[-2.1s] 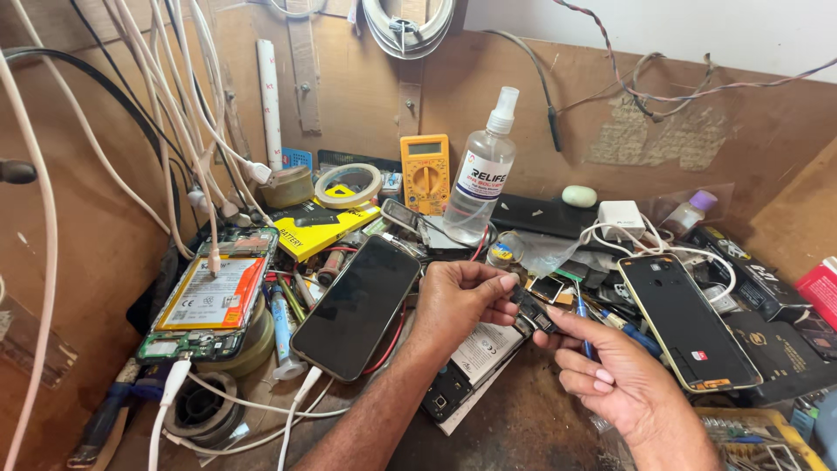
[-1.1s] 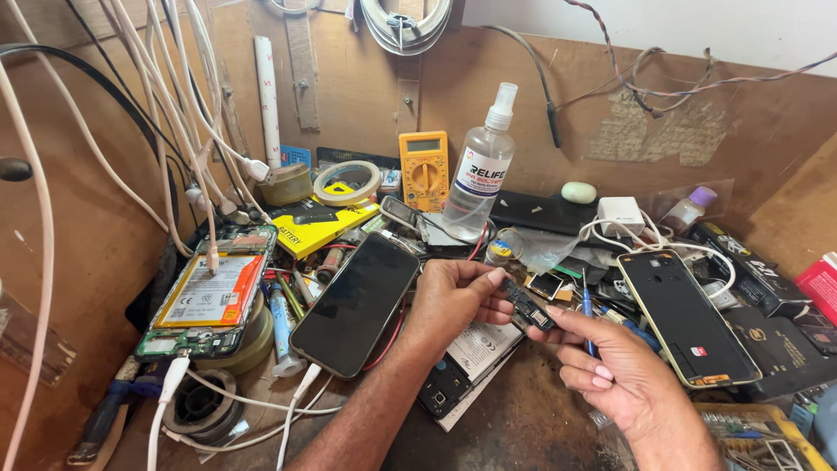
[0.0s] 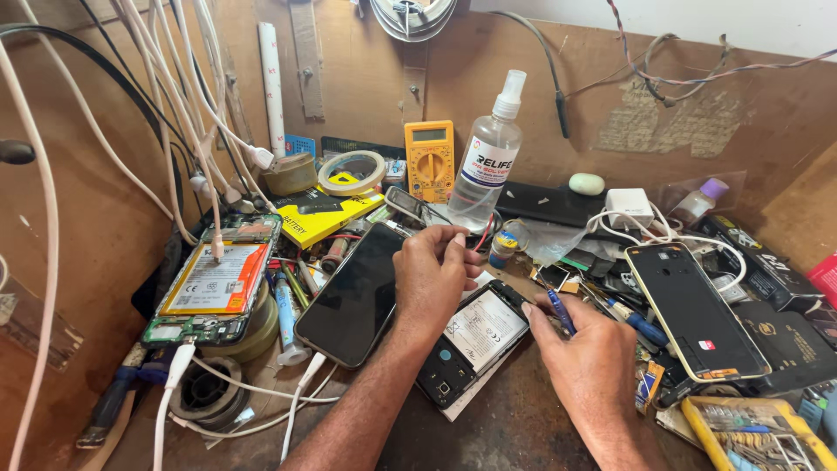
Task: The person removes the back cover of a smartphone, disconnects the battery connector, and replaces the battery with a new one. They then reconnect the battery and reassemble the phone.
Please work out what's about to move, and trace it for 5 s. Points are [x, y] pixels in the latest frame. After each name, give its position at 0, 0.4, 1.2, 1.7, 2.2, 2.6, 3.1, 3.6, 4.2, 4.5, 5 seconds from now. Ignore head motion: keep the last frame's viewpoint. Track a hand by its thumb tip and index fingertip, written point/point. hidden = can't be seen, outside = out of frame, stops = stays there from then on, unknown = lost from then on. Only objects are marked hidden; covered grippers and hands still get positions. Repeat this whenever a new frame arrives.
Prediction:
blue precision screwdriver: [560, 311] [559, 313] [569, 311] [551, 314] [531, 319] [528, 313] [511, 306] [581, 290] [561, 290] [562, 290] [570, 294]
small black speaker module: [513, 296] [513, 299] [518, 302] [510, 297] [502, 294] [502, 293] [503, 294] [504, 296] [503, 278] [507, 285] [508, 290]
opened black smartphone with white battery: [473, 343] [473, 343] [473, 343] [479, 345] [479, 346] [479, 345] [481, 342] [478, 322] [477, 321] [463, 341] [469, 350]
left hand: [461, 236]/[471, 235] [463, 237]/[470, 236] [469, 245]/[476, 241] [479, 281]/[484, 261] [470, 288]/[483, 260] [472, 289]/[484, 260] [486, 296]/[480, 255] [492, 354]/[466, 273] [496, 351]/[460, 256] [493, 270]/[471, 256] [491, 270]/[492, 281]
right hand: [530, 308]/[541, 297] [528, 312]/[541, 300] [545, 306]/[551, 293] [529, 313]/[536, 288] [519, 318]/[525, 274] [519, 312]/[527, 267] [517, 319]/[517, 273] [563, 273]/[563, 276] [525, 290]/[517, 300] [525, 292]/[524, 303] [537, 294]/[530, 313]

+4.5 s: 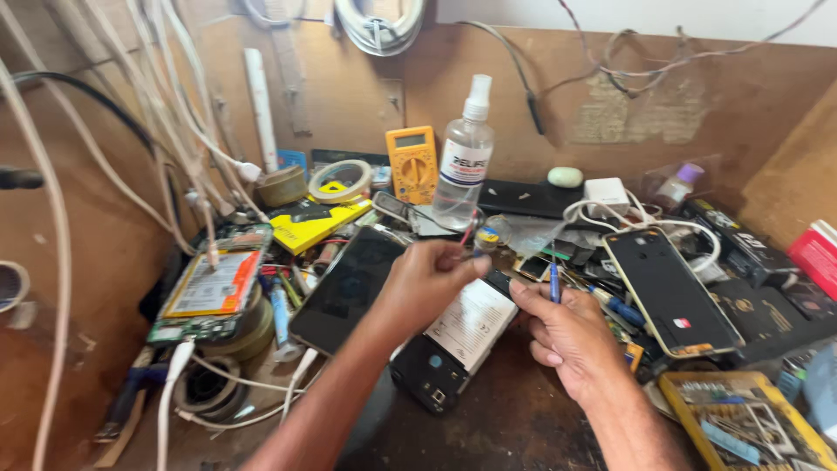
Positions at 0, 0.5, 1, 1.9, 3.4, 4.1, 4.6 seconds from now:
blue precision screwdriver: [555, 284] [563, 287] [572, 290] [573, 292] [623, 273] [565, 311] [585, 301]
small black speaker module: [501, 283] [504, 288] [510, 293] [508, 292] [510, 301] [523, 304] [523, 304]
opened black smartphone with white battery: [458, 338] [467, 347] [476, 353] [478, 354] [475, 357] [486, 360] [489, 362]
left hand: [486, 268]/[466, 256] [486, 269]/[488, 279] [495, 274]/[496, 287] [485, 265]/[499, 284] [502, 295]/[505, 293] [513, 297]/[513, 296] [505, 288]/[509, 294]
right hand: [519, 288]/[519, 299] [531, 289]/[526, 308] [533, 296]/[536, 318] [538, 301]/[537, 313] [593, 279]/[583, 283] [546, 325]/[560, 325] [558, 309]/[564, 313]

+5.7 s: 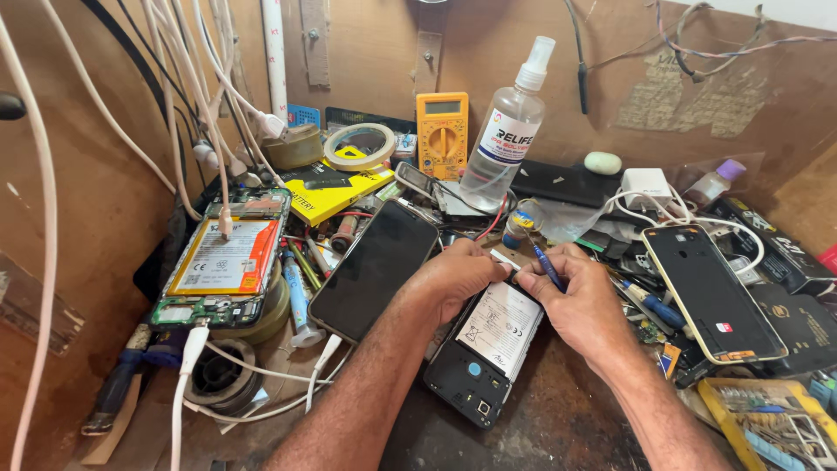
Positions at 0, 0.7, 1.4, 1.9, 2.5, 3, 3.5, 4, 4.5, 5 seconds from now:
blue precision screwdriver: [547, 267] [544, 268] [542, 266] [587, 272] [619, 266] [612, 255] [575, 254] stops
right hand: [521, 277]/[524, 284] [516, 276]/[524, 276] [514, 277]/[526, 276] [588, 259]/[577, 237] [583, 247]/[580, 233] [583, 250]/[600, 228] [554, 262]/[601, 211] [551, 265]/[596, 215] [551, 264]/[594, 214] [552, 263]/[589, 215]

